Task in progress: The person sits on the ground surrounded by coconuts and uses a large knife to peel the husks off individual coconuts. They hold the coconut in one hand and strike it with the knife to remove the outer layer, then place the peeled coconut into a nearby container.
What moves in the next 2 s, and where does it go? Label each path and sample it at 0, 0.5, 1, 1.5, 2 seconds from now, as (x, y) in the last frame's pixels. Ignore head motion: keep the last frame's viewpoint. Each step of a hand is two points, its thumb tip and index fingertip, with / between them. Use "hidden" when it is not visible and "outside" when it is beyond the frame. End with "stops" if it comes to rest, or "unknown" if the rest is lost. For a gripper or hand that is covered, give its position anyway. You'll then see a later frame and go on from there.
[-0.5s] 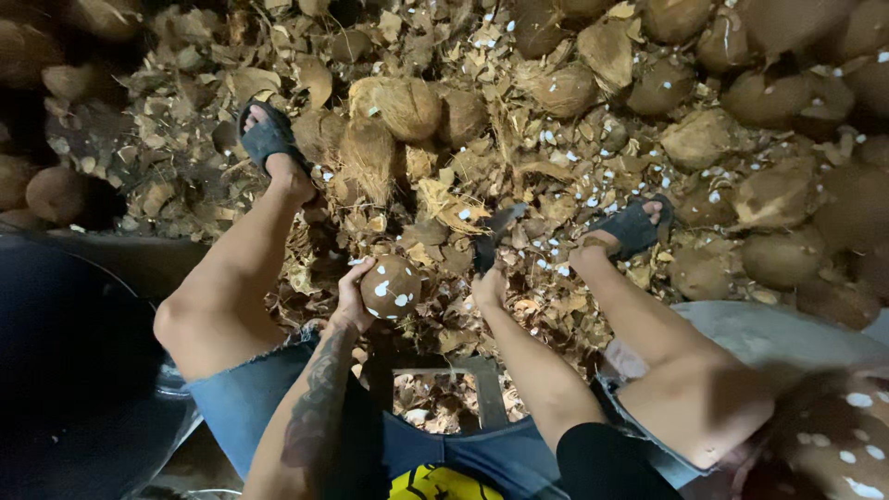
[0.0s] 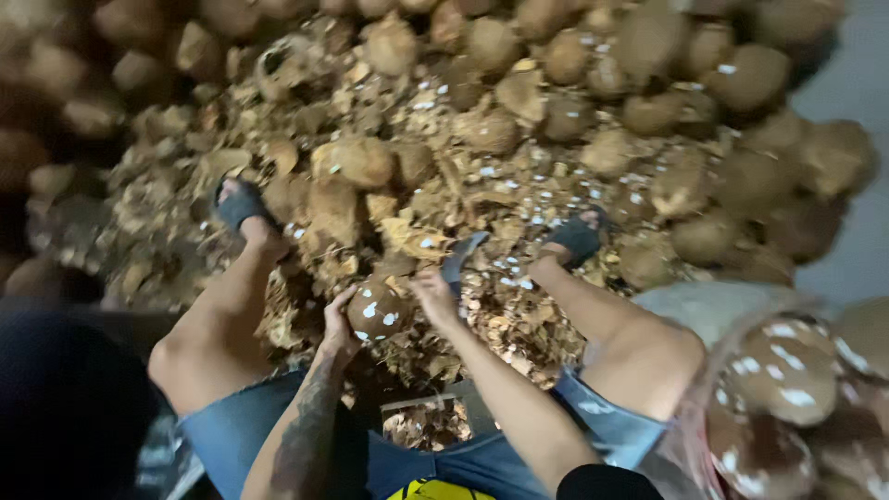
peeled brown coconut with white spots: (376, 310) (515, 297) outside outside outside
left hand: (361, 285)/(371, 288) (468, 258)/(499, 269) outside outside outside
right hand: (409, 284)/(416, 274) (487, 327)/(527, 274) (846, 425)/outside outside outside

